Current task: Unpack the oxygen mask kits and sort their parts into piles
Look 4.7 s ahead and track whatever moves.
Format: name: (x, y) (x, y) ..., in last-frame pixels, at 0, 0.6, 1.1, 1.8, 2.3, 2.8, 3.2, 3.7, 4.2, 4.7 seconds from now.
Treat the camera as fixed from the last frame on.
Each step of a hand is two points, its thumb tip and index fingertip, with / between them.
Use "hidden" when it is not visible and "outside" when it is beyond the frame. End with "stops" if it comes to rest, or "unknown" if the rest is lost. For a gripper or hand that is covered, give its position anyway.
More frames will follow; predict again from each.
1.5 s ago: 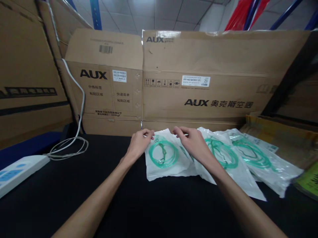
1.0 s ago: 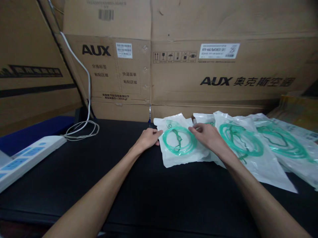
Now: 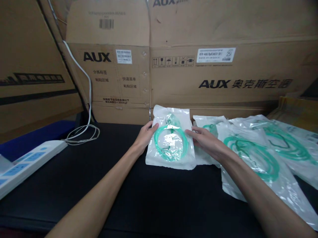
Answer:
white and clear pouch (opened kit wrapper): (171, 138) (166, 128) (150, 117) (149, 116) (158, 124) (143, 118) (142, 121) (141, 140) (127, 139) (129, 137)
coiled green oxygen tubing: (171, 143) (166, 139) (151, 128) (155, 128) (167, 135) (180, 137) (195, 127) (198, 127) (206, 129) (217, 148)
clear green oxygen mask: (171, 123) (166, 115) (148, 105) (147, 106) (156, 115) (161, 124) (173, 135) (174, 131) (183, 136) (185, 139)
green elastic strap: (170, 135) (166, 127) (149, 119) (152, 119) (160, 127) (164, 136) (173, 141) (173, 140) (178, 144) (187, 145)
sealed oxygen mask kit: (205, 151) (205, 151) (205, 151) (205, 151) (205, 151) (205, 151) (205, 151) (205, 151) (205, 151) (193, 142)
sealed oxygen mask kit: (254, 163) (257, 170) stops
left hand: (161, 124)/(161, 124) (153, 118)/(156, 122) (136, 110)/(140, 113) (137, 113)/(142, 115) (146, 116)/(149, 125) (127, 114)/(134, 120) (126, 118)/(123, 119) (143, 123)/(142, 116) (156, 137)/(155, 134) (172, 123)/(169, 121)
right hand: (185, 131)/(184, 133) (185, 125)/(181, 127) (177, 136)/(174, 137) (171, 135)/(169, 134) (174, 132)/(171, 130) (186, 125)/(181, 123) (205, 113)/(201, 116) (210, 109)/(206, 114) (213, 110)/(210, 116) (214, 108)/(204, 118)

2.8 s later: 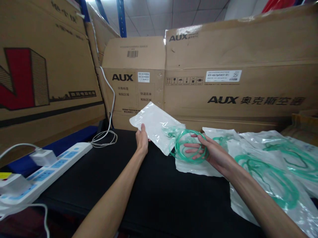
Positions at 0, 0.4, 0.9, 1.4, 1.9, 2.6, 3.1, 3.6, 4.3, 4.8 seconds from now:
white and clear pouch (opened kit wrapper): (157, 128) (155, 130) (156, 147) (143, 145) stops
coiled green oxygen tubing: (191, 147) (205, 140) (207, 139) (215, 142) (220, 159) (203, 177) (192, 183) (186, 177) hidden hidden
clear green oxygen mask: (173, 134) (184, 145) (185, 142) (194, 146) (195, 150) (181, 172) hidden hidden hidden hidden
green elastic strap: (176, 145) (185, 150) (184, 150) (190, 153) (196, 155) (184, 187) (177, 189) (173, 191) hidden hidden
sealed oxygen mask kit: (198, 161) (198, 161) (198, 161) (198, 161) (209, 151) (259, 161) (300, 168) (290, 173) (280, 123) (263, 142)
sealed oxygen mask kit: (267, 185) (267, 185) (267, 185) (267, 185) (267, 185) (267, 185) (267, 185) (267, 185) (283, 161) (260, 172)
left hand: (144, 124)/(148, 128) (142, 127)/(138, 127) (157, 132)/(156, 126) (167, 146)/(167, 143) (183, 133)/(179, 131) unknown
right hand: (196, 136)/(192, 135) (214, 127)/(210, 130) (219, 125)/(215, 129) (221, 125)/(218, 131) (222, 125)/(213, 132) (199, 143)/(195, 153) (184, 148)/(186, 159) (180, 149)/(177, 153) unknown

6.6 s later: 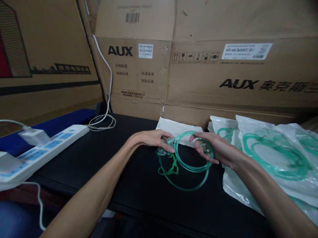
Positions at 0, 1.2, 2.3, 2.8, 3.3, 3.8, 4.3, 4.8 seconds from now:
coiled green oxygen tubing: (191, 159) (191, 176) (190, 177) (181, 173) (188, 170) (190, 165) (186, 166) (186, 171)
clear green oxygen mask: (165, 148) (172, 143) (173, 140) (182, 131) (165, 134) (143, 158) (135, 162) (127, 166)
green elastic strap: (170, 167) (166, 161) (167, 154) (188, 158) (198, 147) (167, 178) (167, 190) (167, 190)
left hand: (176, 153)/(177, 147) (179, 141)/(178, 145) (178, 145)/(179, 141) (174, 129)/(167, 130) (150, 125)/(149, 129) (152, 151)/(150, 156) (165, 155)/(161, 157) (176, 145)/(171, 155)
right hand: (192, 134)/(190, 140) (179, 141)/(181, 148) (179, 140)/(183, 149) (180, 138)/(181, 143) (183, 137)/(185, 144) (183, 139)/(184, 144) (181, 141)/(177, 144) (176, 151)/(178, 149)

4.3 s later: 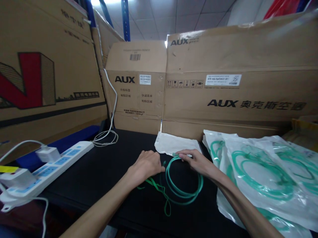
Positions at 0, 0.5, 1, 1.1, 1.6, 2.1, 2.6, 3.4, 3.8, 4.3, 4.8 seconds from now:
coiled green oxygen tubing: (183, 178) (184, 184) (183, 179) (182, 178) (145, 132) (140, 141) stops
clear green oxygen mask: (139, 173) (133, 176) (133, 176) (133, 176) (133, 176) (133, 176) (144, 174) (179, 160) (182, 159) (178, 165) (177, 167)
green elastic strap: (159, 190) (159, 190) (159, 190) (159, 190) (159, 190) (159, 190) (164, 200) (175, 181) (174, 180) (163, 178) (159, 178)
left hand: (163, 168)/(160, 170) (173, 159)/(169, 168) (173, 165)/(175, 164) (173, 163)/(174, 166) (141, 128)/(138, 131) (139, 131)/(135, 129) (155, 176)/(151, 168) (174, 163)/(174, 162) (175, 161)/(175, 163) (173, 164)/(173, 170) (174, 164)/(173, 166)
right hand: (177, 154)/(174, 158) (174, 164)/(176, 162) (175, 155)/(176, 156) (177, 151)/(176, 154) (189, 137)/(181, 142) (175, 149)/(174, 158) (166, 164)/(168, 174) (175, 154)/(176, 156) (175, 158)/(174, 151) (175, 172)/(172, 159) (176, 170)/(175, 163)

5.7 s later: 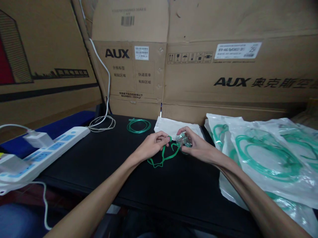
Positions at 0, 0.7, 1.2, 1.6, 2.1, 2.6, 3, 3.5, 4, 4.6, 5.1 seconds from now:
clear green oxygen mask: (183, 140) (180, 143) (182, 141) (184, 141) (183, 141) (179, 145) (178, 145) (175, 149) (174, 146) stops
green elastic strap: (163, 155) (165, 160) (164, 165) (160, 159) (129, 114) (86, 162) (98, 157) (100, 147) stops
left hand: (171, 138)/(170, 142) (172, 147)/(173, 154) (173, 153)/(172, 161) (170, 143)/(166, 150) (131, 104)/(131, 111) (100, 153)/(106, 148) (100, 163)/(103, 150) (113, 142)/(115, 135) (172, 136)/(171, 147) (170, 145)/(173, 148) (170, 145)/(172, 147)
right hand: (183, 149)/(178, 136) (175, 148)/(172, 138) (179, 147)/(173, 136) (183, 146)/(176, 134) (181, 145)/(175, 134) (178, 149)/(170, 139) (176, 151)/(167, 138) (172, 159)/(168, 143) (170, 156)/(168, 140) (172, 147)/(168, 142) (172, 144)/(167, 141)

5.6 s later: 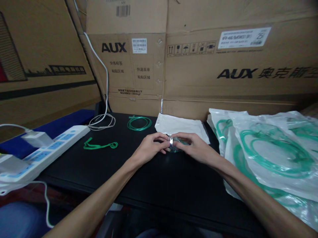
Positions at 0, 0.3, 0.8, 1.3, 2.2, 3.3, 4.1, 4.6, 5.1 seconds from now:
clear green oxygen mask: (176, 144) (178, 142) (177, 144) (178, 144) (180, 148) (180, 145) (174, 153) (167, 154) (165, 149)
small metal nose clip: (171, 141) (173, 138) (173, 138) (174, 138) (173, 144) (168, 143) (159, 154) (123, 164) hidden
left hand: (173, 143)/(171, 142) (173, 140)/(172, 141) (174, 142)/(172, 144) (175, 141)/(174, 142) (178, 154)/(180, 141) (173, 148)/(173, 142) (163, 159)/(164, 150) (126, 169)/(131, 157) (164, 151)/(167, 143)
right hand: (173, 142)/(166, 141) (173, 139)/(168, 139) (173, 140)/(167, 141) (177, 140)/(169, 140) (172, 138)/(176, 145) (172, 146)/(173, 148) (167, 153)/(171, 156) (167, 159)/(163, 150) (163, 155)/(163, 147)

